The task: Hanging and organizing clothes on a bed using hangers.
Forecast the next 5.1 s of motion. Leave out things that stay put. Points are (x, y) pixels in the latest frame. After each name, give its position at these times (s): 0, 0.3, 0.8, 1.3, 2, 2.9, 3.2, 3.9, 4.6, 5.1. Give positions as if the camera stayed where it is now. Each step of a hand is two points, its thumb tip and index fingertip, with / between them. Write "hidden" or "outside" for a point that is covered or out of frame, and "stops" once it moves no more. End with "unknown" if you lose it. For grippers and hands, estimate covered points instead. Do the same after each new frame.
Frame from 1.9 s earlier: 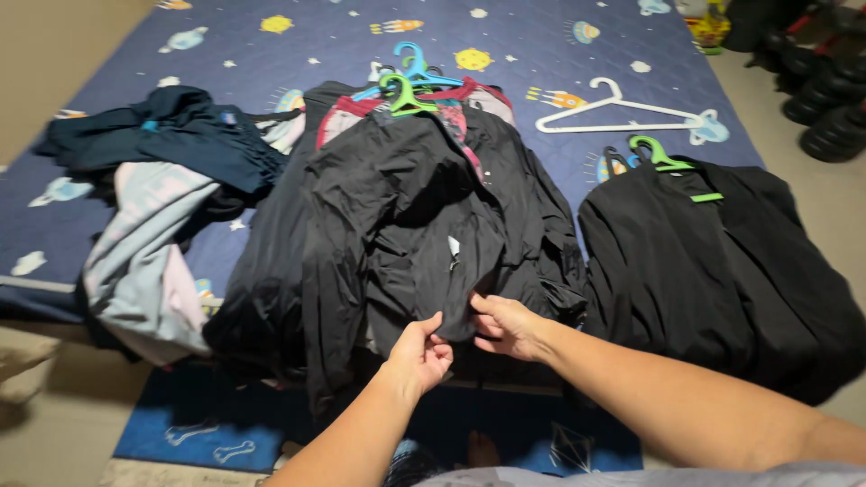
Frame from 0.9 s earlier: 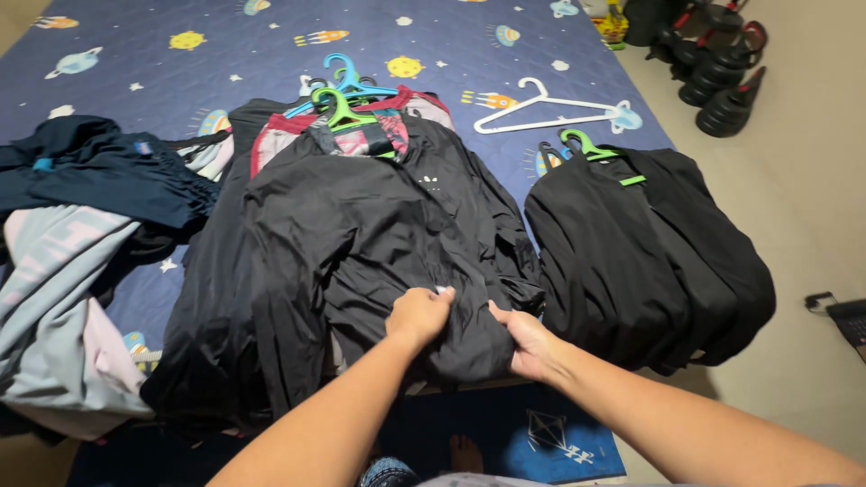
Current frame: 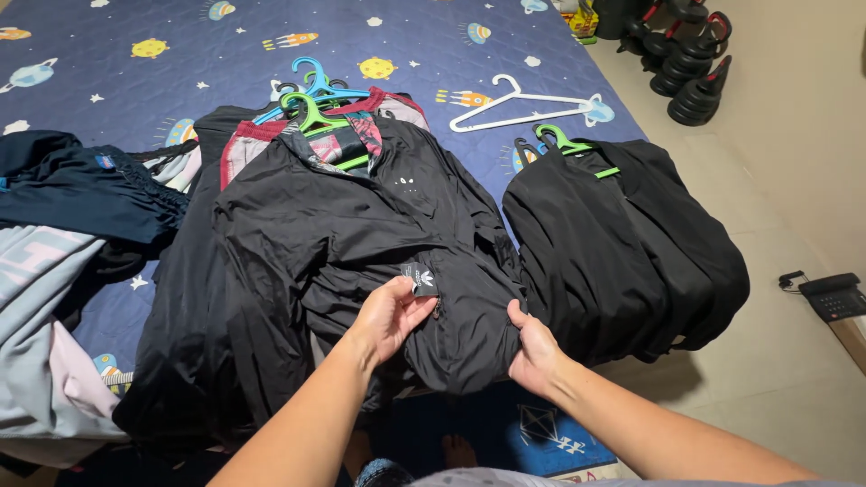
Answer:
black zip jacket with floral lining on a green hanger: (368, 246) (366, 249) (379, 256) (377, 261) (380, 260) (381, 254) (379, 265) (377, 258) (377, 264) (369, 271)
left hand: (410, 282)/(421, 277) (417, 296)/(425, 299) (419, 316)/(427, 315) (445, 320)/(447, 303) (431, 386)/(438, 357) (483, 342)/(442, 336) (463, 261)/(473, 272) (416, 286)/(413, 276) (359, 234)/(417, 264) (306, 268)/(349, 270)
right hand: (513, 299)/(477, 314) (472, 308)/(505, 277) (465, 306)/(463, 309) (462, 304)/(460, 302) (450, 315)/(449, 318) (522, 284)/(497, 303) (531, 287)/(491, 315) (518, 310)/(502, 314) (371, 356)/(374, 312) (424, 324)/(476, 252)

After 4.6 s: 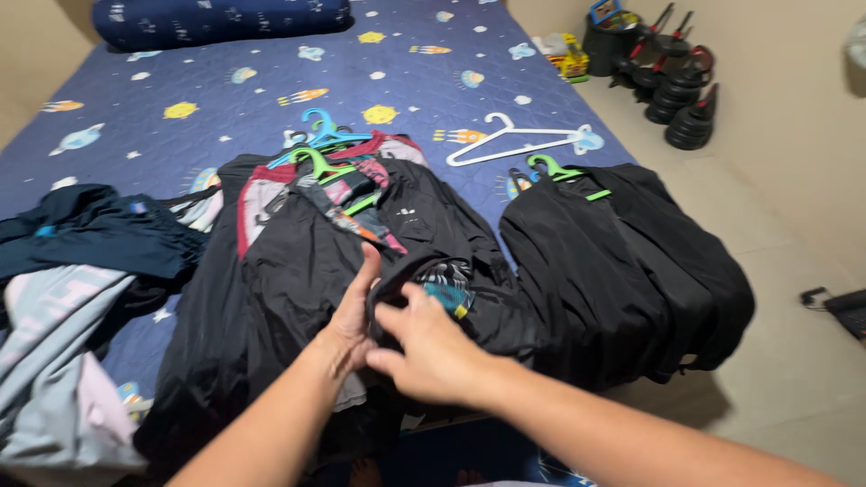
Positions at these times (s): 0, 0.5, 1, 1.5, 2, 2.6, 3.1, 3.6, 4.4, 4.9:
black zip jacket with floral lining on a green hanger: (382, 277) (374, 285) (374, 277) (378, 291) (377, 283) (389, 276) (402, 266) (392, 268) (391, 281) (384, 281)
left hand: (365, 251)/(418, 279) (319, 283)/(357, 285) (277, 294)/(320, 283) (389, 344)/(382, 363) (375, 381)/(385, 417) (286, 345)/(303, 366) (360, 314)/(362, 285) (420, 257)/(423, 255) (430, 239)/(421, 247) (433, 230)/(434, 235)
right hand: (376, 361)/(378, 320) (426, 334)/(471, 266) (516, 256)/(504, 264) (408, 362)/(402, 374) (412, 312)/(393, 318) (460, 299)/(471, 303) (481, 271)/(476, 276) (465, 263)/(438, 254) (494, 278)/(493, 274) (455, 310)/(446, 321)

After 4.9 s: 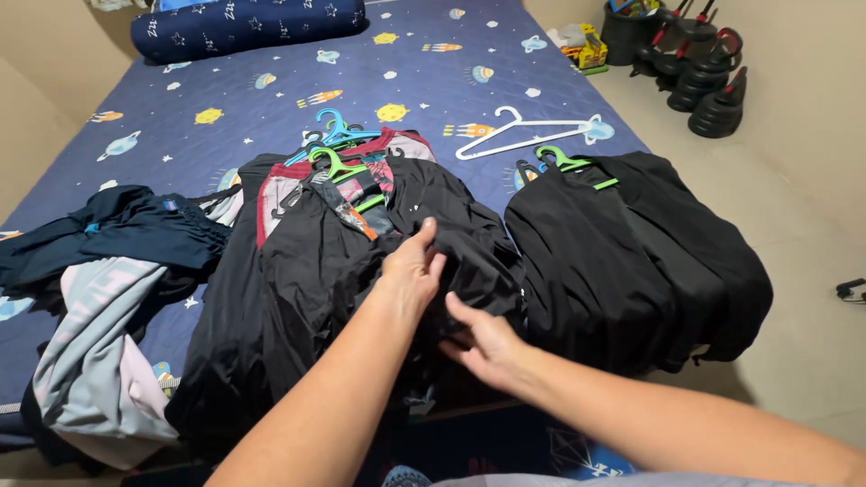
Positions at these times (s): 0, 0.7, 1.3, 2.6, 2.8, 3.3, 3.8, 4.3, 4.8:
black zip jacket with floral lining on a green hanger: (386, 271) (362, 301) (358, 327) (363, 317) (362, 317) (356, 316) (357, 321) (364, 325) (371, 340)
left hand: (433, 220)/(434, 226) (359, 385)/(375, 380) (347, 369)/(391, 359) (457, 369)/(459, 378) (462, 381)/(456, 382) (452, 382)/(450, 384) (446, 368)/(445, 383) (446, 369)/(433, 380) (411, 387)/(431, 403)
right hand: (453, 298)/(446, 309) (503, 342)/(478, 361) (495, 370)/(477, 378) (490, 377)/(482, 376) (488, 388)/(481, 388) (491, 355)/(485, 383) (479, 400)/(474, 411) (480, 402)/(478, 411) (475, 420)/(474, 420)

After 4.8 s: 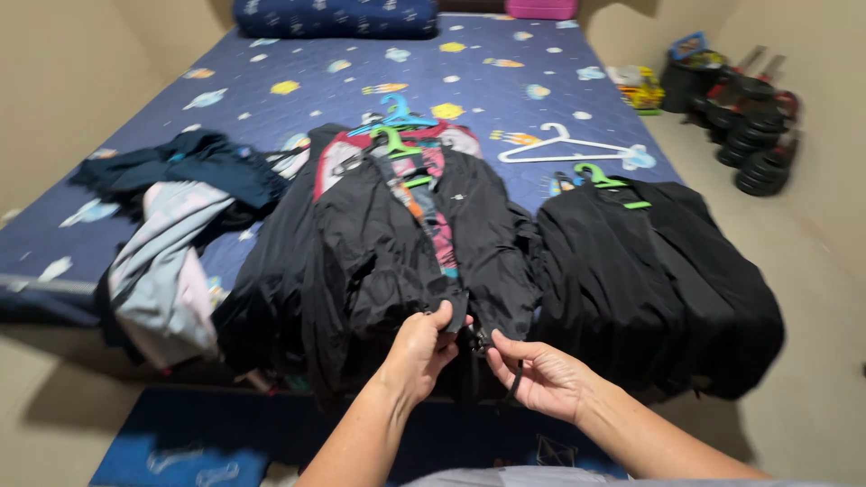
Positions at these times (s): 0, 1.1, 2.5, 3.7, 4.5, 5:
black zip jacket with floral lining on a green hanger: (424, 254) (440, 256) (459, 258) (458, 258) (464, 247) (465, 236)
left hand: (448, 300)/(461, 318) (461, 334)/(450, 346) (463, 328)/(464, 331) (468, 320)/(469, 331) (466, 312)/(467, 318) (457, 295)/(462, 297)
right hand: (497, 337)/(496, 339) (485, 345)/(484, 345) (478, 323)/(485, 326) (483, 323)/(478, 324) (494, 302)/(476, 282) (472, 281)/(462, 300)

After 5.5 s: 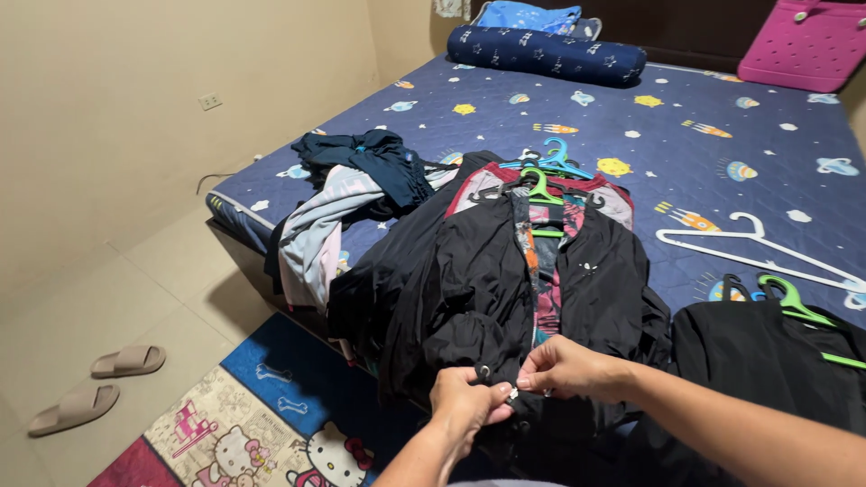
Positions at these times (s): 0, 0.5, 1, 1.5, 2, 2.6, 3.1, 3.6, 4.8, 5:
black zip jacket with floral lining on a green hanger: (539, 304) (543, 315) (528, 318) (532, 305) (555, 284) (558, 287) (566, 284) (557, 284) (552, 289) (548, 287)
left hand: (507, 386)/(500, 380) (480, 433)/(479, 433) (472, 438)/(458, 441) (523, 348)/(500, 342) (535, 308)/(529, 315) (546, 329)/(544, 336) (575, 324)/(554, 312) (548, 326)/(553, 325) (549, 321)/(558, 340) (525, 304)/(513, 323)
right hand: (518, 385)/(526, 394) (554, 357)/(557, 363) (533, 356)/(539, 358) (529, 339)/(530, 348) (559, 318)/(555, 319) (581, 346)/(571, 325) (559, 303)/(558, 317) (545, 311)/(548, 316) (527, 289)/(536, 293) (532, 291)/(536, 295)

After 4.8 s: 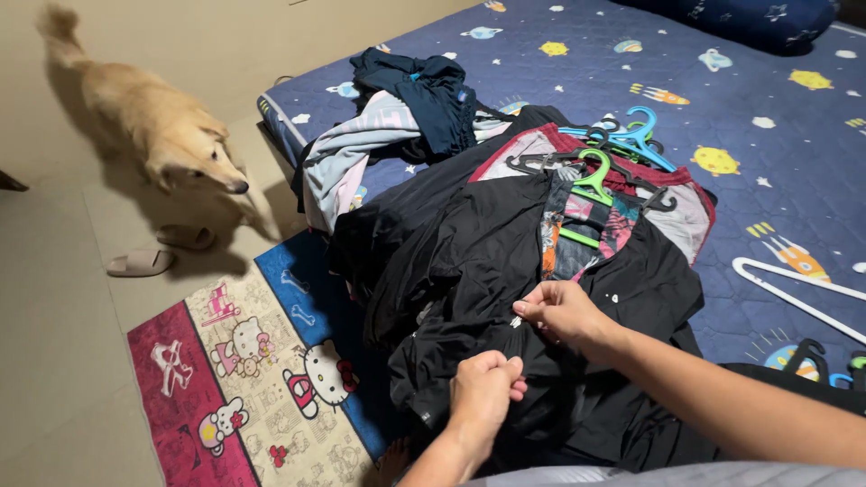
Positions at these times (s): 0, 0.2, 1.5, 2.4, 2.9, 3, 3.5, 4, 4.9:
black zip jacket with floral lining on a green hanger: (541, 318) (535, 316) (545, 327) (540, 309) (507, 292) (506, 291) (524, 308) (546, 317) (554, 320)
left hand: (517, 359)/(519, 386) (492, 333)/(474, 349) (495, 377)/(480, 382) (535, 310)/(533, 328) (532, 289)/(531, 307) (539, 285)/(531, 307) (525, 309)/(513, 323) (525, 312)/(510, 329) (521, 317)/(513, 337)
right hand: (517, 305)/(527, 313) (520, 311)/(525, 317) (549, 345)/(550, 349) (550, 352)/(554, 359) (547, 347)/(553, 358) (549, 346)/(555, 356) (522, 342)/(526, 347) (531, 357)/(542, 361) (536, 357)/(545, 371)

